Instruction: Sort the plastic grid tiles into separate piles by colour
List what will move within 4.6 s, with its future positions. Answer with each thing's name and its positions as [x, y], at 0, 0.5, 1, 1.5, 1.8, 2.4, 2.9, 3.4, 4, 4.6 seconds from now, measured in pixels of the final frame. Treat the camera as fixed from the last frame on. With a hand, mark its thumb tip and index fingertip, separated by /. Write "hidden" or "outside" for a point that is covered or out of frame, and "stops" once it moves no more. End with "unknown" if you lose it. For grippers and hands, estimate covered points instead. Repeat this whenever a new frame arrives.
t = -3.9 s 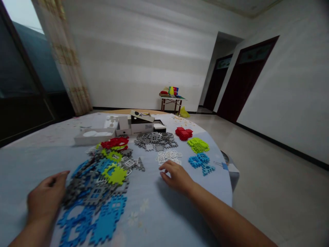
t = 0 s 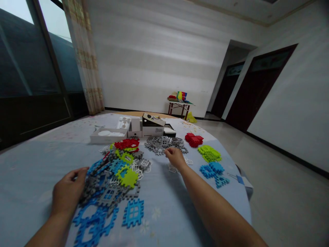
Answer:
grey tile with opening: hidden hidden [144, 166] [147, 172] [155, 176] [141, 168] [142, 166] [156, 148] hidden hidden
left hand: [86, 170]/[87, 170] [87, 169]/[87, 170] [88, 168]/[89, 168] [142, 178]/[142, 168] [149, 177]/[149, 171] [138, 168]/[134, 167] [138, 168]/[132, 168] [156, 147]/[150, 147] [146, 151]/[143, 151] [151, 168]/[149, 171]
right hand: [166, 151]/[164, 152] [150, 164]/[148, 161] [150, 170]/[147, 167] [152, 175]/[150, 172] [159, 164]/[153, 168] [164, 163]/[161, 161] [173, 173]/[168, 168] [168, 188]/[163, 187] stops

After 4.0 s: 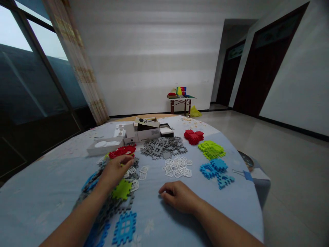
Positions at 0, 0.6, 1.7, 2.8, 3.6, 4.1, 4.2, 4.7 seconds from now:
white lattice piece: [143, 172] [143, 172] hidden hidden [143, 166] [156, 157] hidden hidden
left hand: [135, 160]/[134, 159] [144, 176]/[143, 179] [145, 167]/[146, 165] [146, 172]/[143, 166] [146, 168]/[142, 168] [163, 159]/[160, 153] [151, 159]/[150, 153] [129, 159]/[125, 150]

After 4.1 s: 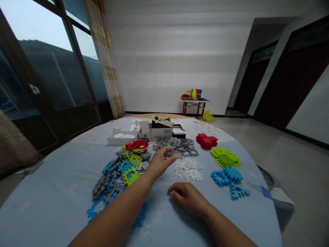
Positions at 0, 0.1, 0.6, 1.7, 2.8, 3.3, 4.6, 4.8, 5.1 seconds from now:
bunch of red tiles: [136, 145] [136, 145] [139, 146] [118, 172] [125, 160] stops
grey grid tile: hidden hidden hidden hidden hidden [104, 180] [159, 137] [164, 140] hidden
left hand: [175, 158]/[172, 152] [164, 155]/[163, 150] [143, 153]/[139, 143] [118, 183]/[119, 163] [106, 169]/[106, 170] [107, 183]/[111, 176] [158, 136]/[157, 137] [158, 140]/[156, 139] [154, 155]/[151, 150]

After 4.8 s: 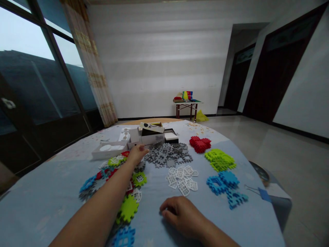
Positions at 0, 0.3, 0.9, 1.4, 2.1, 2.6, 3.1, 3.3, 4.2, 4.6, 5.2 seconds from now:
small grey tile: hidden hidden [137, 169] [134, 168] [138, 162] [141, 158] [146, 144] hidden hidden hidden hidden
small red window tile: hidden hidden hidden hidden [134, 163] [134, 163] [143, 153] [143, 165] [157, 188] stops
grey toothed tile: hidden hidden hidden hidden hidden hidden hidden hidden [139, 150] [151, 146] hidden
left hand: [149, 150]/[146, 148] [145, 166]/[142, 161] [138, 172]/[135, 167] [134, 165]/[133, 163] unknown

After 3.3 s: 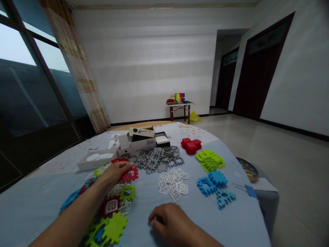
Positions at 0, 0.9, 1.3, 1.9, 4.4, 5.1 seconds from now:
small red window tile: [130, 174] [146, 197] [146, 197] [146, 197] [184, 147] hidden
grey toothed tile: hidden [130, 157] [142, 152] hidden hidden hidden
lime green square tile: [115, 227] [115, 227] [115, 227] [115, 227] [115, 227] [96, 238]
left hand: [136, 163]/[133, 170] [133, 160]/[130, 161] [139, 154]/[138, 152] [139, 205]/[148, 187] unknown
right hand: [155, 226]/[148, 225] [156, 227]/[147, 226] [156, 226]/[148, 225] [155, 226]/[148, 224] [161, 178]/[159, 176] [87, 241]/[86, 217]

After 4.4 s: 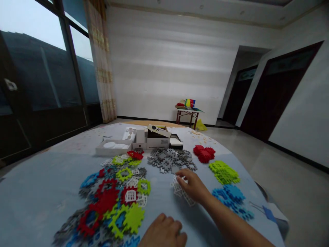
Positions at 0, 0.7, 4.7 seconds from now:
lime green square tile: [134, 218] [119, 221] [222, 167]
right hand: [179, 178]/[176, 175] [113, 222]/[112, 199] [227, 162]/[226, 157]

